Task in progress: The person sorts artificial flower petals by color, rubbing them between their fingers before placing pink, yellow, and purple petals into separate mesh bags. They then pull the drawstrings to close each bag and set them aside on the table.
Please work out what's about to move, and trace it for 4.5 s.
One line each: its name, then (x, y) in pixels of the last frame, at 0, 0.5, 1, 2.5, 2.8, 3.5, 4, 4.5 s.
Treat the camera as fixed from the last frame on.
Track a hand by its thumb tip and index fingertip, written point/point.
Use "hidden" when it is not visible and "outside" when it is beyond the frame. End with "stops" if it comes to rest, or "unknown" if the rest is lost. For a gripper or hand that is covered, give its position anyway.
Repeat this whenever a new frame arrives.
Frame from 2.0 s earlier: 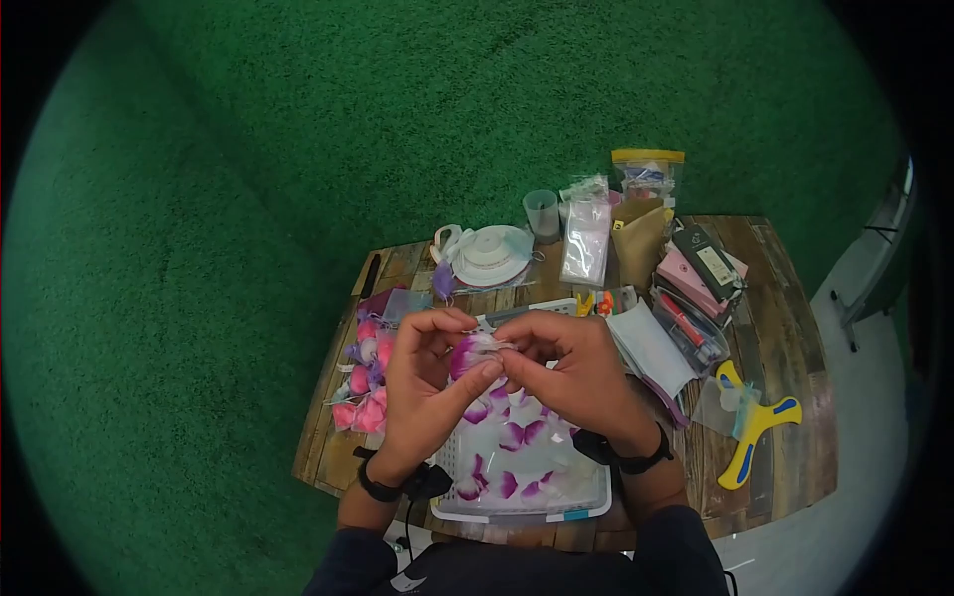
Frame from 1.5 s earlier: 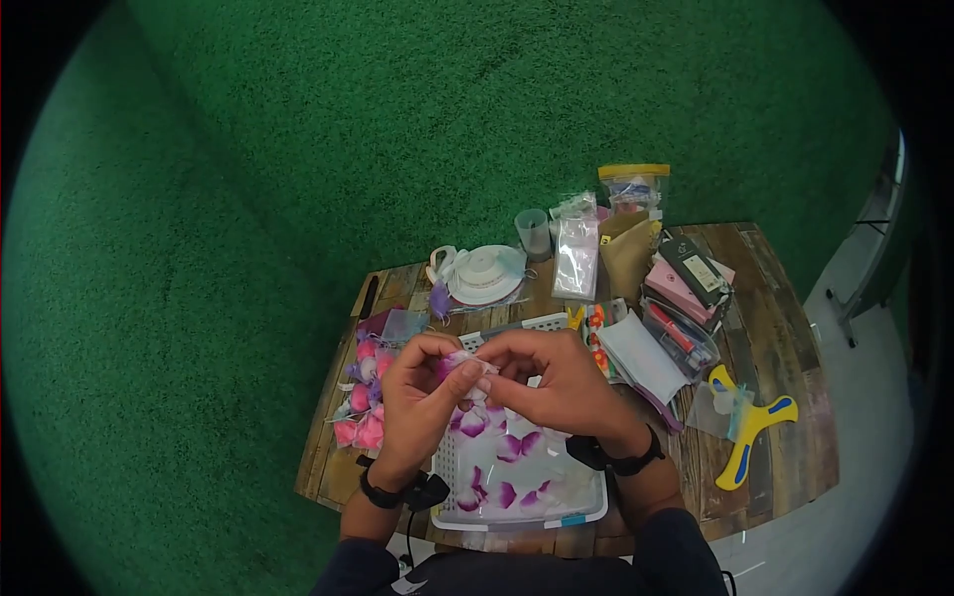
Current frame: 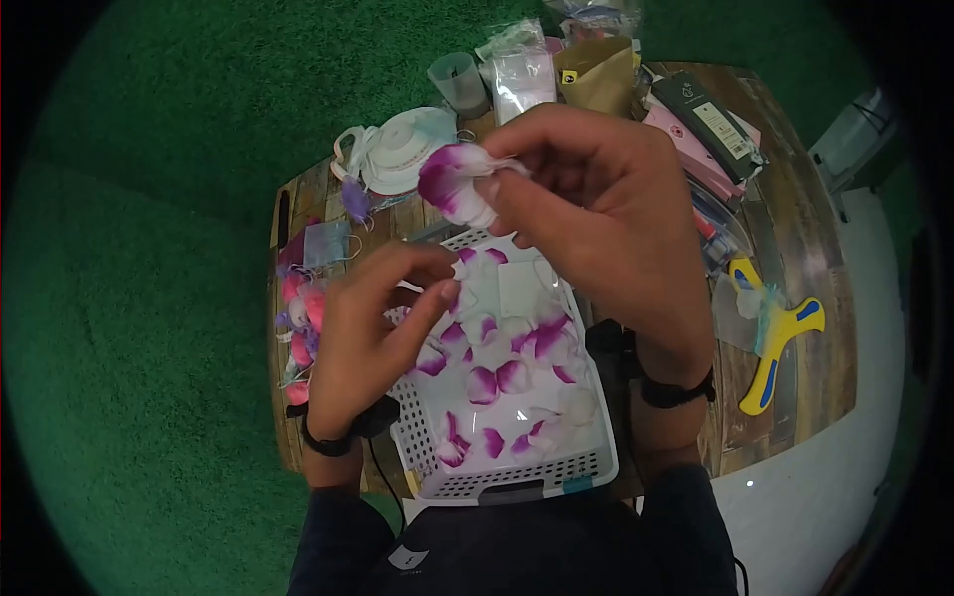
bunch of purple and white petals: (458, 182) (438, 228) (467, 209) (377, 371) (378, 372) (355, 352) (328, 387) (316, 383)
purple and white petal: (452, 302) (455, 294) (459, 287) (366, 378) (352, 363) (336, 428) (322, 388) (311, 383)
left hand: (450, 291)/(448, 266) (457, 317)/(441, 292) (448, 311)/(441, 300) (345, 378)/(345, 361) (340, 365)/(338, 352) (333, 443)/(305, 427) (316, 418)/(300, 401) (306, 406)/(290, 389)
right hand: (487, 191)/(479, 168) (483, 229)/(472, 213) (518, 212)/(504, 196) (395, 386)/(381, 339) (386, 379)/(382, 335) (369, 380)/(372, 355) (365, 414)/(350, 387) (342, 419)/(344, 380)

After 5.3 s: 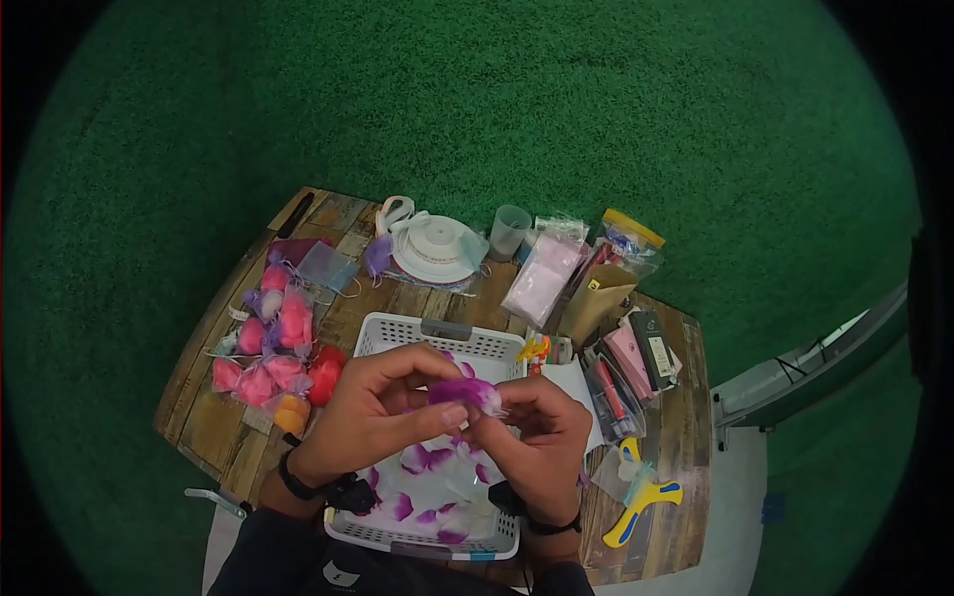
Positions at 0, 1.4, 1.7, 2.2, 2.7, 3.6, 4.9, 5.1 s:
bunch of purple and white petals: (468, 396) (479, 393) (582, 364) (602, 368) (627, 360) (550, 366) (459, 425) (459, 421)
purple and white petal: hidden hidden hidden (398, 386) (406, 369) (372, 331) (446, 388) (444, 382)
left hand: (456, 417)/(466, 382) (446, 384)/(463, 369) (431, 369)/(439, 352) (378, 391)/(389, 380) (399, 375)/(401, 362) (371, 320)/(376, 316) (419, 388)/(418, 373) (422, 378)/(421, 359)
right hand: (474, 416)/(480, 398) (490, 396)/(485, 381) (589, 373)/(586, 356) (613, 373)/(612, 362) (630, 369)/(635, 356) (552, 372)/(551, 361) (464, 433)/(463, 411) (464, 432)/(461, 409)

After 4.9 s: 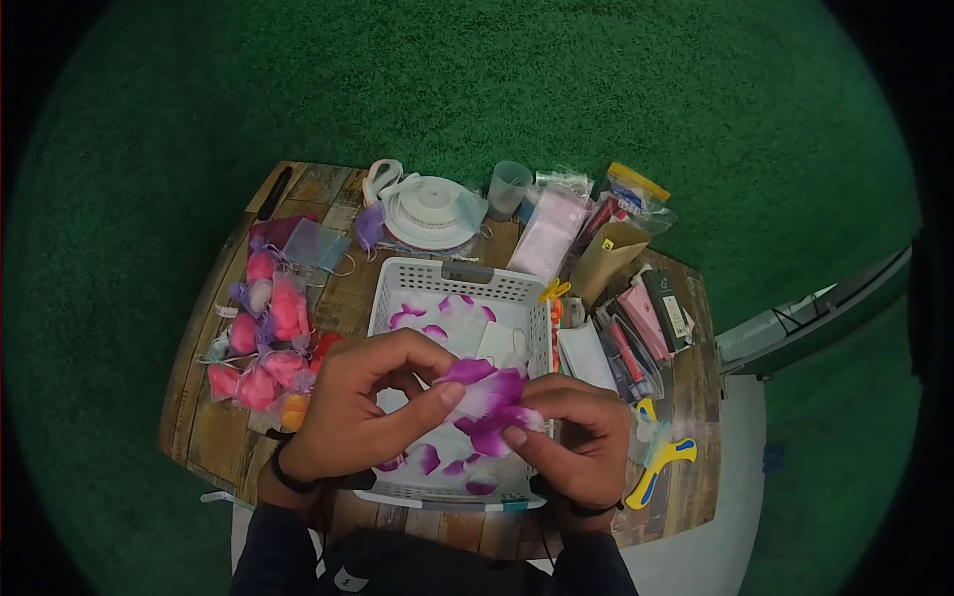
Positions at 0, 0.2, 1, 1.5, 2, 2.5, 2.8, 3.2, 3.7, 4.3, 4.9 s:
bunch of purple and white petals: (502, 429) (503, 425) (551, 411) (497, 459) (555, 404) (561, 401) (521, 452) (525, 430) (514, 423) (509, 421) (511, 416)
purple and white petal: (483, 389) (480, 382) (478, 379) (488, 423) (498, 405) (503, 395) (502, 397) (514, 391) (507, 388) (497, 385) (492, 374)
left hand: (455, 396)/(451, 377) (457, 383)/(453, 360) (460, 386)/(456, 345) (471, 436)/(493, 401) (470, 408)/(496, 374) (466, 389)/(468, 382) (462, 391)/(457, 367) (462, 401)/(473, 369) (459, 401)/(470, 374) (458, 391)/(466, 369) (460, 390)/(461, 355)
right hand: (509, 437)/(507, 414) (508, 436)/(504, 412) (550, 417)/(555, 394) (528, 461)/(510, 447) (559, 416)/(556, 391) (557, 420)/(554, 394) (524, 467)/(522, 435) (521, 442)/(522, 412) (516, 433)/(510, 408) (511, 433)/(505, 405) (515, 436)/(509, 396)

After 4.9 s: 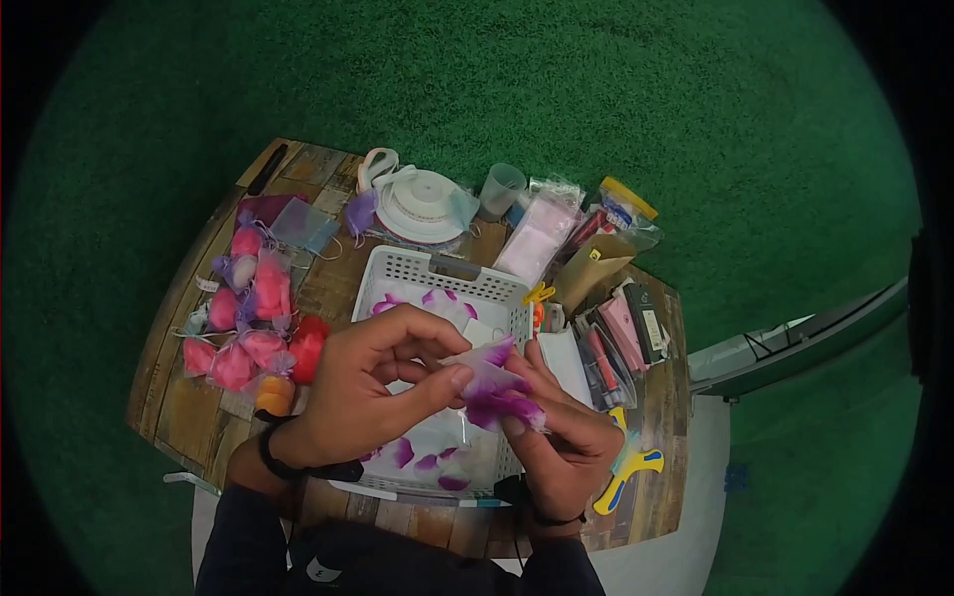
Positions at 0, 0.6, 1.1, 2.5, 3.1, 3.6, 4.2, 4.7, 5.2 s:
bunch of purple and white petals: (504, 408) (517, 392) (500, 401) (475, 411) (482, 410) (462, 445) (510, 416) (511, 384) (512, 378)
purple and white petal: (487, 367) (488, 367) (495, 369) (476, 382) (485, 383) (466, 410) (460, 406) (501, 418) (506, 439)
left hand: (459, 378)/(462, 344) (461, 378)/(469, 353) (467, 389)/(475, 356) (455, 395)/(460, 366) (452, 378)/(461, 364) (450, 424)/(465, 400) (447, 406)/(454, 396) (471, 412)/(479, 392) (473, 434)/(492, 408)
right hand: (505, 429)/(505, 388) (521, 404)/(523, 374) (504, 413)/(505, 382) (492, 427)/(482, 390) (498, 423)/(491, 394) (489, 449)/(474, 425) (518, 423)/(510, 400) (516, 395)/(521, 364) (520, 399)/(529, 366)

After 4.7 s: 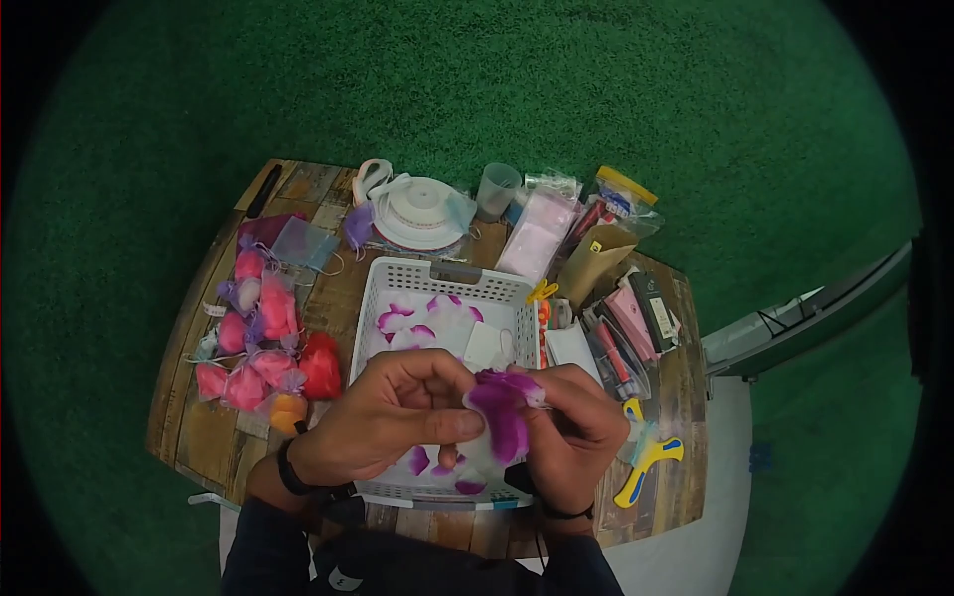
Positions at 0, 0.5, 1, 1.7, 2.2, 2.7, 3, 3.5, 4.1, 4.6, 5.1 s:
bunch of purple and white petals: (510, 389) (510, 383) (493, 404) (483, 413) (489, 388) (479, 365) (481, 369) (479, 362) (481, 394) (475, 387) (476, 382)
purple and white petal: (499, 425) (507, 445) (486, 423) hidden hidden hidden hidden hidden hidden hidden hidden
left hand: (468, 420)/(476, 400) (474, 442)/(491, 414) (467, 404)/(498, 377) (457, 417)/(474, 387) (458, 389)/(479, 369) (451, 372)/(464, 360) (452, 375)/(466, 362) (449, 370)/(457, 366) (465, 421)/(481, 386) (461, 399)/(468, 376) (469, 405)/(472, 374)
right hand: (517, 400)/(518, 368) (520, 404)/(525, 370) (505, 420)/(510, 384) (504, 421)/(490, 390) (501, 409)/(499, 373) (490, 396)/(505, 375) (491, 394)/(507, 380) (467, 402)/(487, 365) (496, 409)/(494, 386) (488, 398)/(487, 363) (496, 391)/(493, 374)

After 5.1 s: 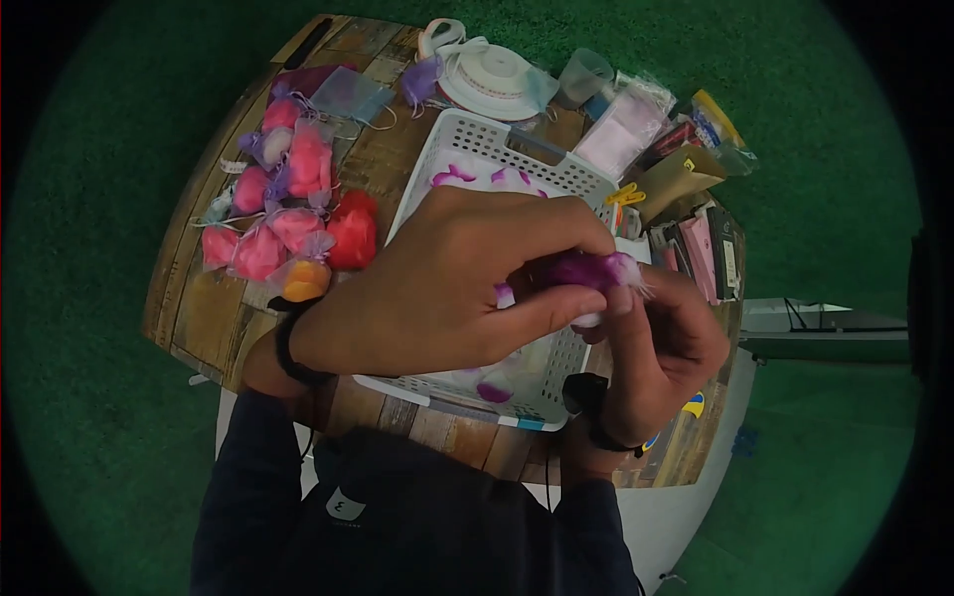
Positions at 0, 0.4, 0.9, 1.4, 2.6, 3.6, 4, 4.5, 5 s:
bunch of purple and white petals: (593, 276) (493, 208) (380, 169) (350, 127) (496, 194) (475, 209) (445, 187) (344, 94) (403, 122)
purple and white petal: hidden hidden hidden (453, 320) (530, 179) hidden hidden hidden hidden
left hand: (580, 307)/(598, 264) (474, 200)/(488, 176) (354, 172)/(368, 116) (330, 135)/(337, 82) (472, 263)/(487, 153) (440, 219)/(463, 151) (429, 173)/(450, 119) (317, 77)/(320, 42) (388, 110)/(379, 63)
right hand: (613, 295)/(614, 271) (497, 253)/(490, 262) (401, 329)/(418, 325) (466, 329)/(482, 324) (535, 212)/(560, 199) (536, 227)/(537, 175) (498, 214)/(498, 161) (453, 298)/(475, 272) (473, 295)/(482, 290)

